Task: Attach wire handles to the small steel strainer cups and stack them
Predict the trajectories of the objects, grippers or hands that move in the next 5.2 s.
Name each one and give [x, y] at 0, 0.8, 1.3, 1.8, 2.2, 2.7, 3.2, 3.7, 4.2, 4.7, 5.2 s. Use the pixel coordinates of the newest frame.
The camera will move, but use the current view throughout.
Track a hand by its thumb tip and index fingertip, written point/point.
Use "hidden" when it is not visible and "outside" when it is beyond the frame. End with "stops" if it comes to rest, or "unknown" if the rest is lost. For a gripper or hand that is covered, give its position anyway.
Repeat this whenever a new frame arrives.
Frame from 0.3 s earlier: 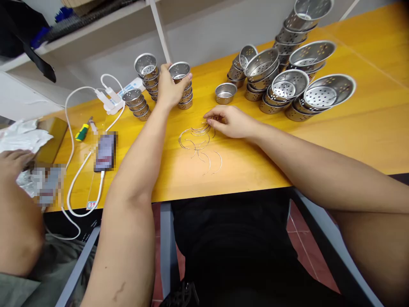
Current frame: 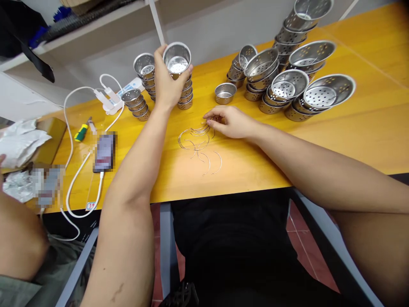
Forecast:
small perforated steel strainer cup: [177, 60] [190, 110] [192, 111] [190, 109] [190, 109] [199, 119] [203, 122] [200, 121] [202, 121] [196, 109] [195, 112]
thin curved wire handle: hidden hidden hidden [204, 129] [218, 110] [218, 97] [215, 97] [213, 98] [213, 112] [216, 94] [210, 107]
left hand: [191, 65]/[166, 45] [201, 120]/[189, 98] [201, 121]/[191, 99] [199, 120]/[189, 98] [199, 122]/[189, 97] [207, 136]/[203, 108] [210, 139]/[211, 112] [211, 136]/[205, 109] [210, 136]/[206, 110] [203, 122]/[193, 95] [207, 126]/[196, 101]
right hand: [206, 124]/[202, 122] [207, 134]/[205, 137] [203, 137]/[205, 140] [199, 134]/[206, 129] [223, 82]/[232, 85] [221, 85]/[232, 82] [222, 89]/[225, 90] [210, 100]/[216, 94] [206, 114]/[212, 115] [209, 100]/[215, 97] [201, 112]/[208, 109]

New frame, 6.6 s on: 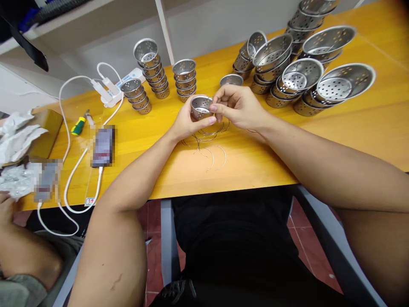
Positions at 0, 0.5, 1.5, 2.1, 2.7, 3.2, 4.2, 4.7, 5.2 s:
small perforated steel strainer cup: [202, 108] [203, 107] [199, 103] [226, 74] [232, 77] [228, 79] stops
small perforated steel strainer cup: [184, 69] [184, 69] [184, 69] [184, 69] [184, 69] [184, 69] [184, 69] [184, 69] [196, 91]
short stack of steel strainer cups: [186, 86] [186, 86] [186, 86] [186, 86] [186, 86] [186, 86] [186, 86] [186, 86] [197, 104]
left hand: [208, 125]/[206, 100] [212, 124]/[208, 99] [207, 116]/[197, 89] [209, 114]/[197, 85] [209, 119]/[203, 93] [207, 116]/[203, 91] [193, 101]/[179, 85] [194, 102]/[182, 83] unknown
right hand: [210, 115]/[212, 108] [203, 114]/[214, 109] [201, 119]/[204, 107] [218, 90]/[221, 88] [223, 86]/[228, 86] [218, 89]/[223, 81] [204, 118]/[201, 86] [204, 114]/[203, 80] [201, 118]/[195, 82]

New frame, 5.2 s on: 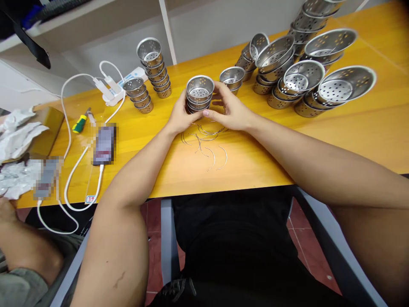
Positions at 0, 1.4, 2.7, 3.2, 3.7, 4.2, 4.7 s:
small perforated steel strainer cup: [200, 90] [222, 86] [200, 101] [197, 99] stops
short stack of steel strainer cups: [199, 104] hidden [182, 88] stops
thin curved wire handle: hidden hidden hidden [210, 130] [208, 128] [208, 129] [213, 104]
right hand: [203, 117]/[197, 82] [207, 105]/[215, 66] [214, 129]/[215, 123] [212, 128]/[208, 126] [212, 127]/[214, 127] [211, 128]/[213, 127] [208, 109]/[208, 106]

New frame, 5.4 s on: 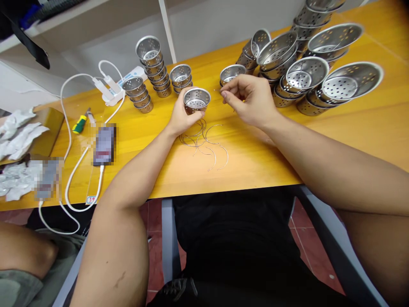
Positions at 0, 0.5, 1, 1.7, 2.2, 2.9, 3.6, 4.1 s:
small perforated steel strainer cup: [196, 101] [196, 100] [197, 100] [199, 98] [200, 102] [205, 106] [210, 109] [203, 105]
thin curved wire handle: [222, 93] [221, 92] [223, 96] [222, 88] [220, 89] [222, 104] [217, 103] [212, 104]
left hand: [200, 115]/[195, 89] [202, 115]/[196, 89] [203, 115]/[195, 90] [202, 114]/[193, 85] [210, 119]/[197, 90] [209, 126]/[206, 95] [220, 131]/[211, 97] [212, 114]/[210, 102]
right hand: [219, 92]/[214, 93] [214, 96]/[221, 99] [217, 96]/[221, 98] [214, 92]/[223, 95] [215, 93]/[222, 95] [209, 101]/[216, 101] [206, 100]/[217, 99] [216, 107]/[214, 109]

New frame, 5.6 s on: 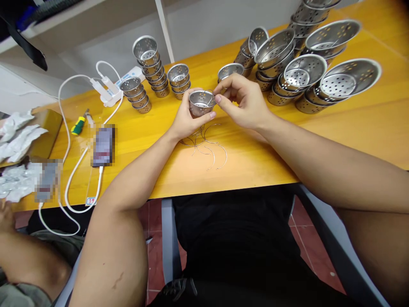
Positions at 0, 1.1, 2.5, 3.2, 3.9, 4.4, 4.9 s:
small perforated steel strainer cup: [201, 102] [202, 104] [237, 54] [231, 65] stops
small perforated steel strainer cup: [178, 73] [178, 73] [178, 73] [178, 73] [175, 83] [177, 84] [180, 89]
left hand: [208, 122]/[200, 91] [210, 122]/[202, 93] [207, 114]/[199, 91] [194, 100]/[178, 79] [184, 91]/[173, 93] [187, 92]/[173, 94] [192, 98]/[173, 83]
right hand: [211, 102]/[213, 97] [207, 120]/[206, 112] [227, 70]/[225, 75] [223, 79]/[218, 76] [215, 90]/[206, 72] [213, 92]/[205, 76] [214, 92]/[205, 79]

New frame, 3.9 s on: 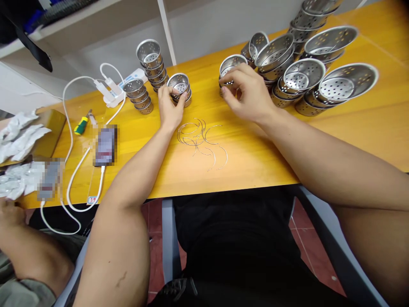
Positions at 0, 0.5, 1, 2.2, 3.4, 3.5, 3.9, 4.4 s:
small perforated steel strainer cup: [178, 85] [179, 86] [182, 91] [185, 90] [200, 98] [200, 97] stops
thin curved wire handle: hidden hidden hidden hidden [210, 131] [210, 132] [208, 125] [216, 117]
left hand: [186, 92]/[175, 95] [189, 94]/[175, 96] [194, 100]/[175, 84] [199, 98]/[179, 78] [205, 117]/[194, 85] [205, 116]/[194, 85] [206, 112]/[193, 85] [206, 110]/[192, 83]
right hand: [216, 92]/[208, 74] [215, 94]/[207, 78] [215, 94]/[207, 81] [212, 124]/[210, 124] [215, 126]/[216, 130] [213, 127]/[215, 130] [212, 126]/[212, 128] [212, 111]/[211, 110]

